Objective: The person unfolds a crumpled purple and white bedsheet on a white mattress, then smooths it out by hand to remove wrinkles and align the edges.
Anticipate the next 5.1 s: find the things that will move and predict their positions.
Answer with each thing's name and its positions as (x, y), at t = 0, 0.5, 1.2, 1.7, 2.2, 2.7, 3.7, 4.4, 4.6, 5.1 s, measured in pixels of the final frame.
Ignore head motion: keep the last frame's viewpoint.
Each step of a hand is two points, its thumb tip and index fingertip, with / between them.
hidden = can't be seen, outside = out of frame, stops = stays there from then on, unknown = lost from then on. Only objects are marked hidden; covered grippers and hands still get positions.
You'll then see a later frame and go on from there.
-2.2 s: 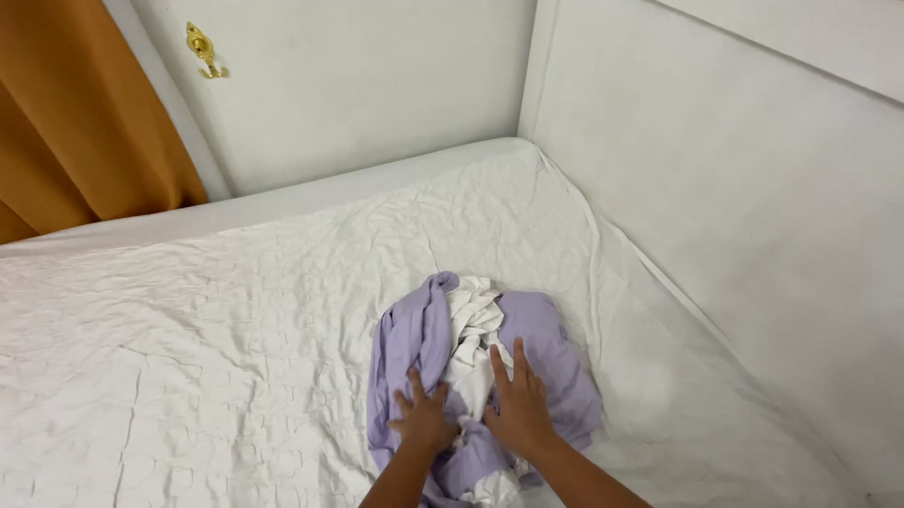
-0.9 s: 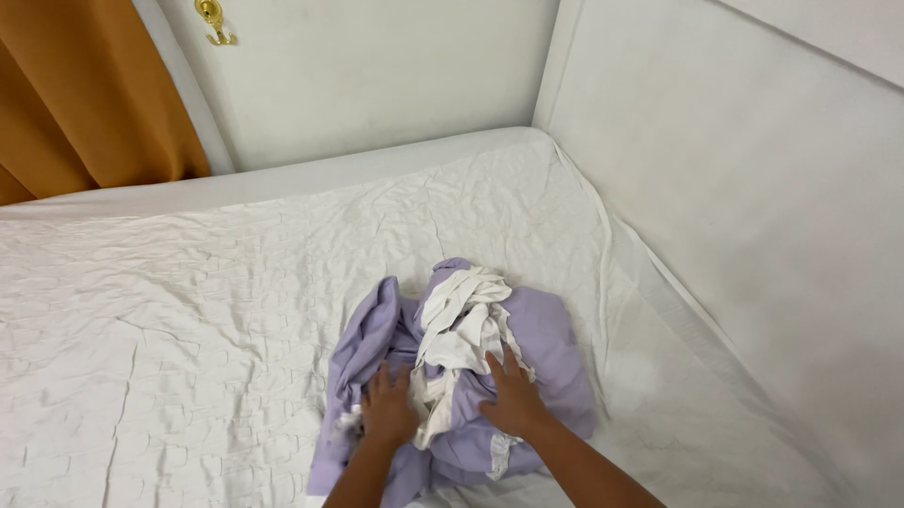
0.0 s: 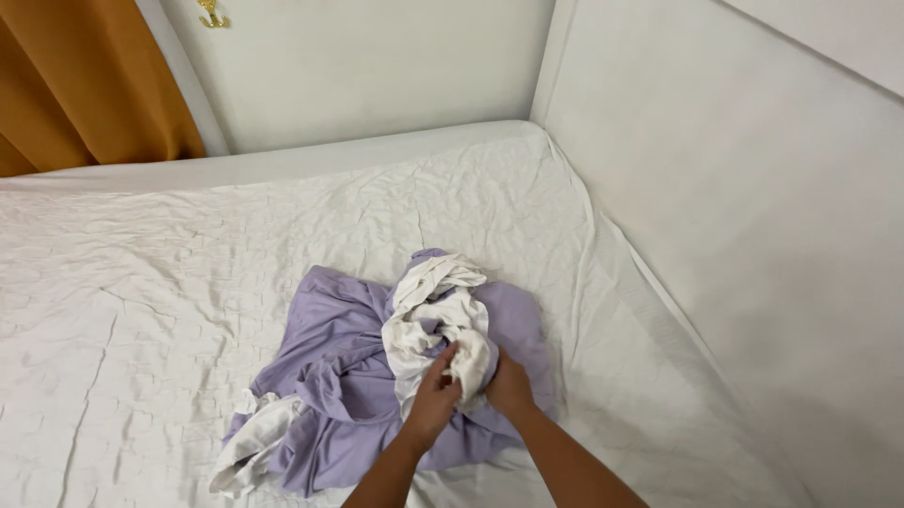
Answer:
purple and white ruffled bedsheet: (403, 378) (452, 360) (460, 373) (456, 352) (472, 356) (499, 395) outside (650, 443) (659, 435) (535, 453)
left hand: (461, 386)/(458, 348) (454, 437)/(419, 371) (427, 334)/(423, 340) (477, 362)/(457, 332) (468, 379)/(489, 381) (442, 426)/(457, 411) (540, 446)/(526, 373) (506, 444)/(488, 408) (410, 352)/(432, 360) (293, 375)/(238, 331)
right hand: (480, 371)/(488, 345) (620, 346)/(639, 335) (554, 384)/(602, 333) (539, 386)/(561, 352) (488, 427)/(487, 416) (502, 500)/(498, 465) outside/(646, 428) (742, 402)/(717, 360) (720, 396)/(700, 358) (684, 399)/(668, 356)

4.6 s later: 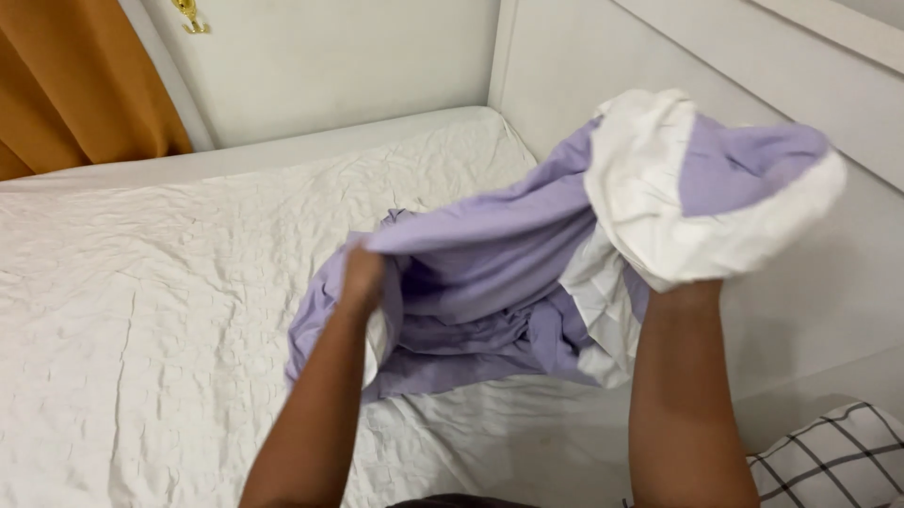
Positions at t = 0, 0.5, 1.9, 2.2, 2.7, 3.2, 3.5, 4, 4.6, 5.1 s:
purple and white ruffled bedsheet: (523, 261) (450, 266) (458, 309) (457, 303) (472, 316) (417, 261) (414, 279) (479, 326) (455, 319) (436, 321)
left hand: (377, 242)/(393, 250) (302, 239)/(266, 211) (407, 197)/(416, 212) (409, 185)/(412, 208) (474, 237)/(481, 215) (302, 113)/(303, 94) (270, 151)/(237, 129) (451, 273)/(460, 243) (339, 240)/(344, 215) (302, 232)/(262, 197)
right hand: (526, 201)/(523, 191) (514, 210)/(510, 194) (434, 269)/(436, 201) (468, 240)/(470, 208) (499, 227)/(498, 204) (487, 272)/(497, 256) (546, 274)/(553, 267) (455, 264)/(462, 245) (505, 362)/(493, 332) (502, 290)/(500, 271)

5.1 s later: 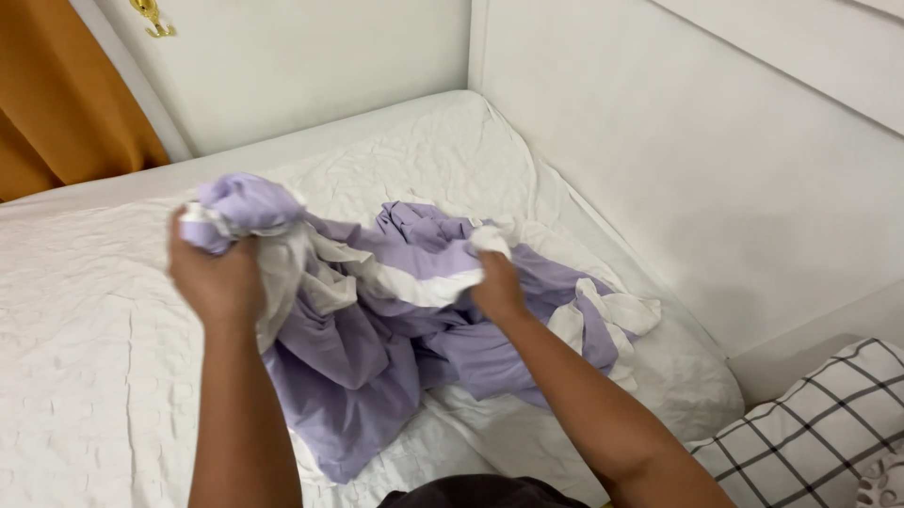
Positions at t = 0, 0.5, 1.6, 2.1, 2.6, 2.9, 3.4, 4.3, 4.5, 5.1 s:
purple and white ruffled bedsheet: (410, 310) (447, 315) (443, 328) (413, 341) (383, 336) (381, 302) (395, 287) (418, 317) (421, 310) (404, 294)
left hand: (256, 233)/(208, 200) (374, 306)/(371, 295) (372, 312)/(373, 264) (301, 260)/(306, 250) (205, 270)/(207, 266) (185, 271)/(194, 275) (133, 291)/(127, 287) (380, 317)/(370, 316) (324, 236)/(342, 240) (245, 227)/(230, 206)
right hand: (477, 272)/(474, 254) (389, 371)/(363, 360) (354, 316)/(343, 306) (432, 330)/(445, 303) (487, 201)/(470, 194) (534, 100)/(502, 83) (614, 112)/(589, 88) (601, 158)/(574, 132) (607, 160)/(584, 129) (575, 184)/(550, 166)

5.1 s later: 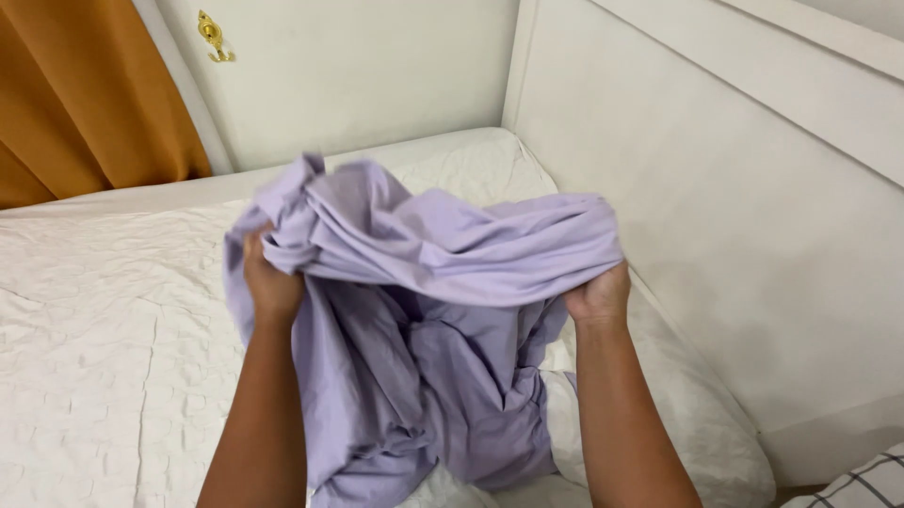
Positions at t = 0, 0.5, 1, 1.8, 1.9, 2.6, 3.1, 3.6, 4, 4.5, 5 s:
purple and white ruffled bedsheet: (431, 317) (422, 379) (410, 378) (416, 365) (417, 380) (400, 392) (398, 377) (383, 352) (411, 347) (410, 397) (415, 383)
left hand: (290, 240)/(279, 219) (392, 284)/(388, 293) (397, 318)/(400, 316) (358, 323)/(347, 291) (409, 331)/(379, 256) (342, 259)/(370, 255) (280, 251)/(314, 228) (75, 264)/(70, 215) (146, 258)/(155, 246) (378, 258)/(374, 245) (448, 298)/(419, 220)
right hand: (608, 227)/(585, 208) (469, 304)/(463, 304) (474, 327)/(471, 308) (497, 244)/(487, 225) (466, 255)/(454, 235) (426, 370)/(417, 330) (435, 408)/(424, 372) (548, 268)/(545, 259) (577, 194)/(573, 193) (482, 281)/(486, 212) (472, 272)/(470, 268)

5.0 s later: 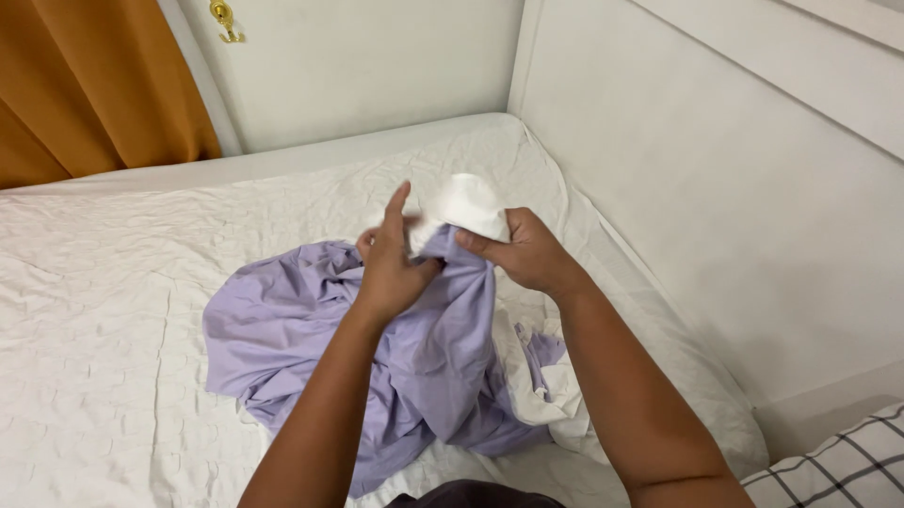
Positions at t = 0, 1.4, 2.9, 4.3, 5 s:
purple and white ruffled bedsheet: (410, 346) (419, 330) (434, 329) (409, 348) (426, 340)
left hand: (439, 266)/(410, 193) (402, 173)/(398, 170) (404, 267)/(406, 262) (447, 276)/(443, 275) (430, 288)/(432, 280)
right hand: (462, 240)/(459, 238) (535, 227)/(534, 223) (631, 173)/(625, 167) (507, 247)/(497, 238) (570, 212)/(566, 208)

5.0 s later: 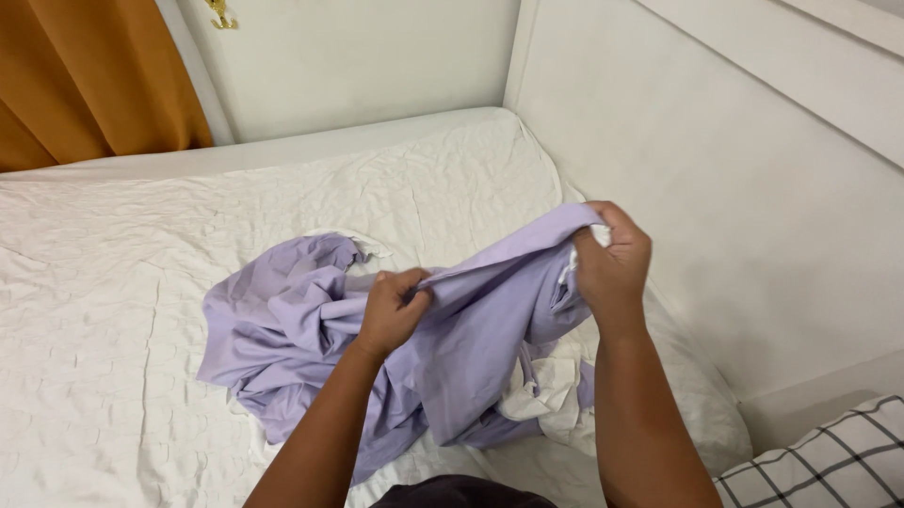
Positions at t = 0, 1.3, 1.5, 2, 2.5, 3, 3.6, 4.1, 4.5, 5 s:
purple and white ruffled bedsheet: (424, 346) (402, 359) (401, 360) (448, 304) (443, 338) (407, 352) (419, 348) (419, 347) (415, 339) (409, 348)
left hand: (428, 292)/(431, 284) (461, 257)/(461, 261) (443, 323)/(440, 313) (321, 235)/(313, 223) (257, 275)/(249, 266) (440, 275)/(433, 274) (427, 351)/(431, 339) (383, 276)/(389, 275) (201, 255)/(191, 256) (422, 297)/(394, 253)
right hand: (575, 219)/(570, 214) (466, 290)/(465, 271) (500, 263)/(492, 248) (676, 191)/(688, 178) (701, 220)/(697, 214) (479, 300)/(468, 245) (556, 243)/(565, 242) (574, 228)/(584, 226) (620, 208)/(622, 205) (556, 223)/(552, 214)

